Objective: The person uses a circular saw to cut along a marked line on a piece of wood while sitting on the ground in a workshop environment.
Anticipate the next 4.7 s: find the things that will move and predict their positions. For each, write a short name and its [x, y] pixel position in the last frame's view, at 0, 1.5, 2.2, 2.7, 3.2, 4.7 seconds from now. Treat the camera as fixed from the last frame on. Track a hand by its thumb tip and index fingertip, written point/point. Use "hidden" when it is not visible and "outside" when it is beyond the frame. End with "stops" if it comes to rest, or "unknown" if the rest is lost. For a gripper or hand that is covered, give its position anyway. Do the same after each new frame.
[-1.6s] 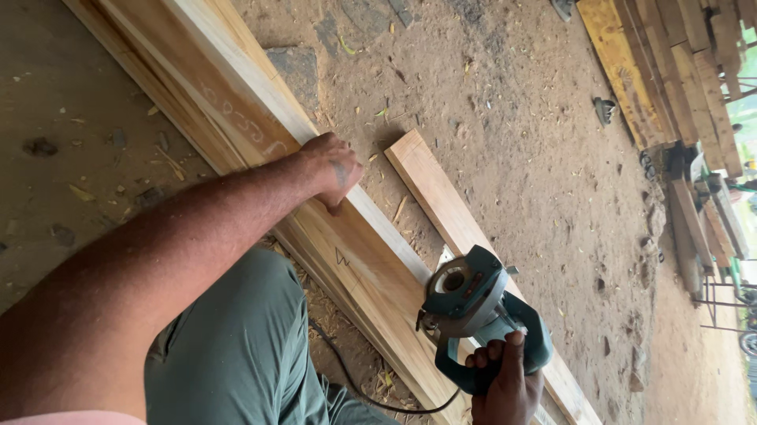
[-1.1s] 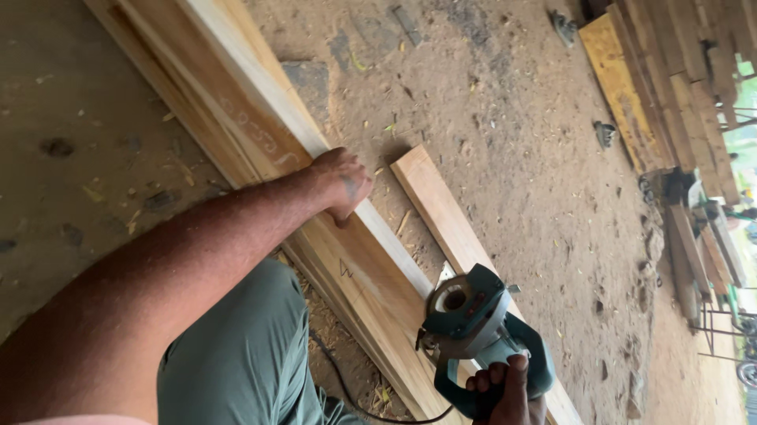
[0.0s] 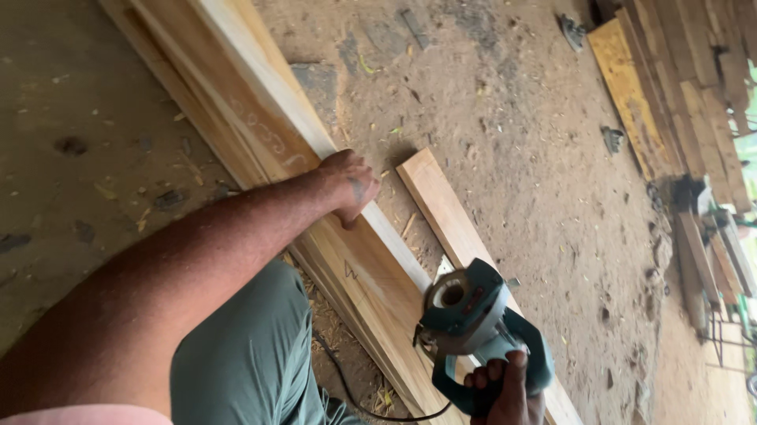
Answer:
teal circular saw: [480, 327] [477, 314] [474, 306] [474, 311] [470, 294] [461, 276]
left hand: [346, 226]/[350, 191] [351, 226]/[344, 194] [352, 230]/[355, 193] [352, 230]/[360, 195] [352, 233]/[356, 202] [346, 229]/[356, 206]
right hand: [523, 346]/[509, 347] [524, 334]/[508, 337] [519, 331]/[506, 333] [518, 326]/[503, 328] [516, 320]/[503, 327] [508, 300]/[496, 305]

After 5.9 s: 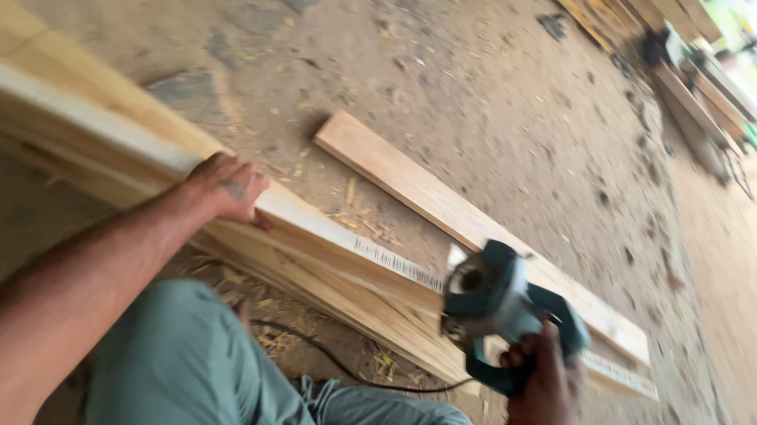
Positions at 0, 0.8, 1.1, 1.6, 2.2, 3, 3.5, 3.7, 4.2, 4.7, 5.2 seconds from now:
teal circular saw: [503, 307] [448, 319] [444, 319] [455, 308] [479, 313] [469, 303] [464, 301] [466, 310] [459, 304] [455, 301] [452, 304]
long wooden plank with chalk writing: [310, 234] [353, 288] [345, 285] [339, 275] [353, 277] stops
left hand: [270, 237]/[251, 192] [297, 284]/[290, 248] [255, 276]/[238, 234] [310, 278]/[291, 247] [324, 284]/[300, 258] [321, 284]/[301, 256] [322, 279]/[299, 253] [323, 278]/[300, 253] [324, 282]/[307, 252] stops
right hand: [552, 333]/[542, 323] [467, 320]/[457, 323] [463, 320]/[454, 327] [492, 318]/[477, 317] [529, 320]/[515, 331] [512, 309]/[500, 320] [507, 307]/[496, 318] [510, 316]/[500, 322] [503, 313]/[492, 324] [500, 309]/[488, 320] [497, 308]/[485, 318]

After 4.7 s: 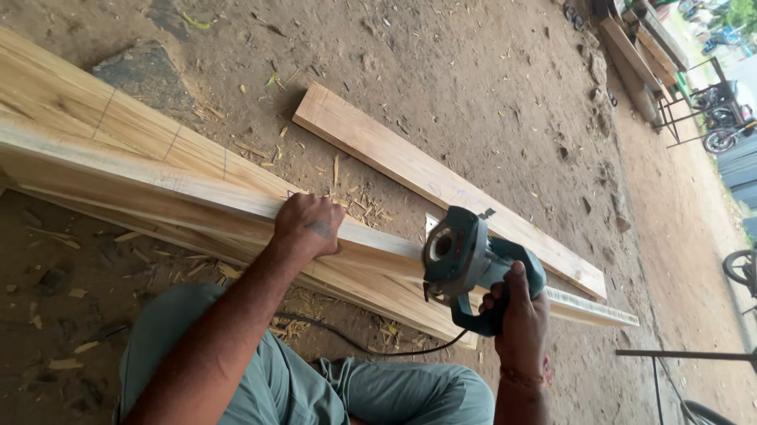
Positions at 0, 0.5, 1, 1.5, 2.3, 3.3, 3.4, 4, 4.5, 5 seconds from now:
teal circular saw: [475, 262] [473, 265] [466, 259] [463, 267] [465, 265] [456, 268] [456, 265] [448, 261] [442, 257] [433, 259]
long wooden plank with chalk writing: [364, 244] [369, 245] [368, 248] [371, 251] [363, 250] [361, 254] [361, 250] [358, 252] [356, 249] [350, 255]
left hand: [340, 246]/[320, 223] [339, 249]/[323, 225] [342, 249]/[321, 226] [338, 254]/[321, 230] [259, 234]/[225, 198] [258, 235]/[222, 197] [258, 235]/[224, 194] [261, 232]/[228, 192] stops
right hand: [522, 267]/[509, 278] [519, 266]/[506, 277] [512, 264]/[499, 275] [509, 264]/[495, 274] [516, 271]/[500, 283] [506, 266]/[490, 278] [510, 267]/[494, 278] [502, 256]/[486, 268] [497, 261]/[481, 272] [484, 259]/[471, 271]

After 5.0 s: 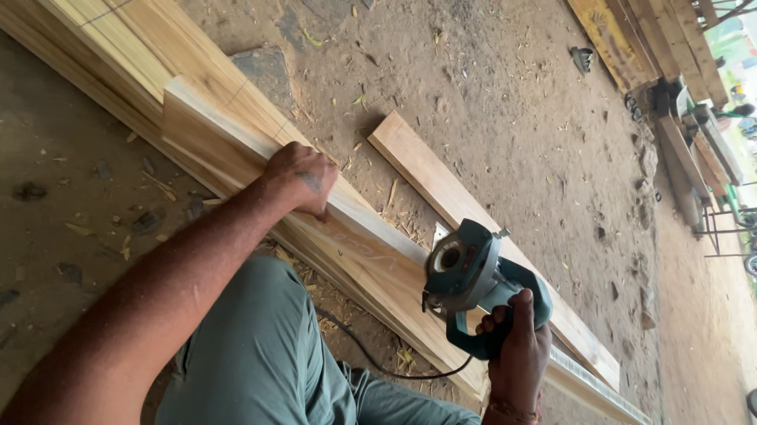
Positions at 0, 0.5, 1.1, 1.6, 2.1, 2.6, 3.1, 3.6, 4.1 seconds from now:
teal circular saw: [479, 281] [480, 283] [473, 279] [473, 265] [466, 261] [466, 261] [461, 254] [456, 262] [459, 254]
long wooden plank with chalk writing: [400, 260] [401, 258] [397, 259] [399, 248] [393, 248] [392, 246] [390, 243] [384, 248] [388, 241]
right hand: [530, 292]/[513, 301] [531, 290]/[514, 300] [526, 288]/[509, 298] [527, 282]/[509, 291] [521, 274]/[503, 286] [521, 272]/[501, 281] stops

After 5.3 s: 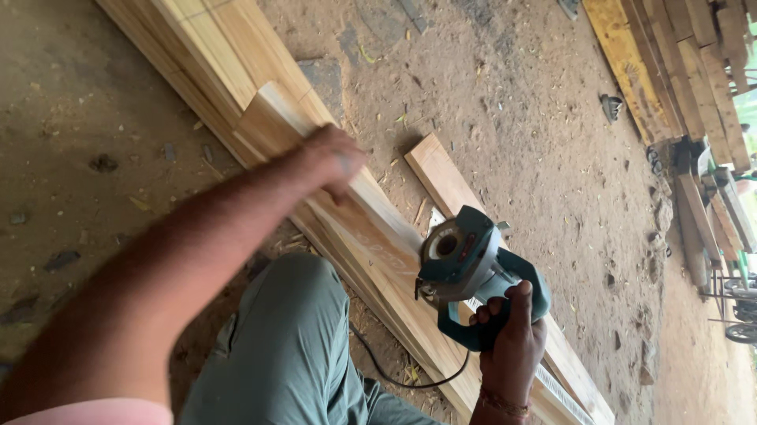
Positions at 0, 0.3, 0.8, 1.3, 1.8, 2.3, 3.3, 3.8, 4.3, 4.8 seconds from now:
teal circular saw: [473, 269] [475, 267] [467, 257] [466, 262] [467, 258] [460, 253] [461, 246] stops
long wooden plank with chalk writing: [405, 250] [405, 247] [399, 244] [401, 241] [400, 243] [395, 244] [394, 235] stops
left hand: [337, 212]/[328, 177] [329, 197]/[321, 152] [329, 197]/[321, 154] [331, 196]/[317, 156] [331, 200]/[321, 159] [330, 204]/[318, 164] [334, 201]/[323, 161] [334, 199]/[326, 164] [331, 199]/[318, 162] [334, 199]/[327, 163]
right hand: [529, 289]/[508, 297] [530, 285]/[508, 292] [524, 275]/[503, 283] [524, 274]/[502, 283] [525, 274]/[501, 280] [518, 269]/[497, 279] [519, 263]/[499, 273] [515, 262]/[494, 268] [517, 260]/[494, 268] [515, 255]/[491, 263]

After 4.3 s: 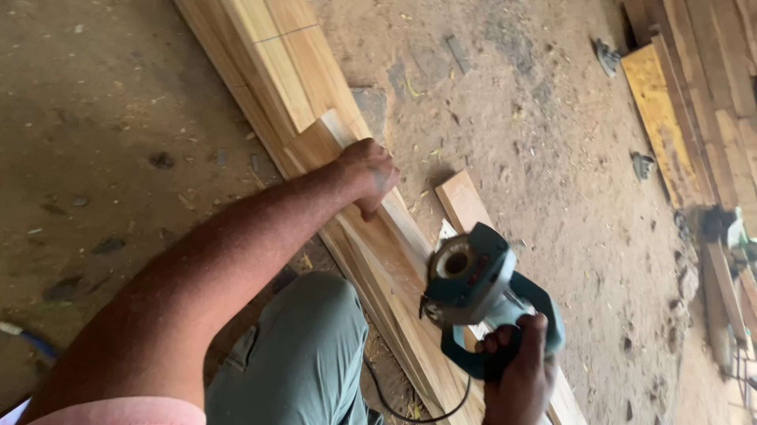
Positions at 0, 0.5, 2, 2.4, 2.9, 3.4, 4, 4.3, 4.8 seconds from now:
teal circular saw: [483, 293] [484, 287] [561, 405] outside outside [559, 421] [553, 423] [551, 415] [547, 407]
long wooden plank with chalk writing: [415, 266] [414, 265] [469, 354] [495, 386] [508, 371] [499, 368] [495, 371] [494, 368] [492, 363]
left hand: [360, 222]/[351, 183] [362, 222]/[360, 185] [355, 245]/[350, 205] [426, 327]/[436, 300] [433, 307]/[428, 273] [434, 272]/[424, 283] [432, 271]/[422, 285] [431, 272]/[422, 286] [437, 275]/[425, 289]
right hand: [546, 314]/[520, 318] [545, 309]/[518, 313] outside outside outside outside outside outside outside

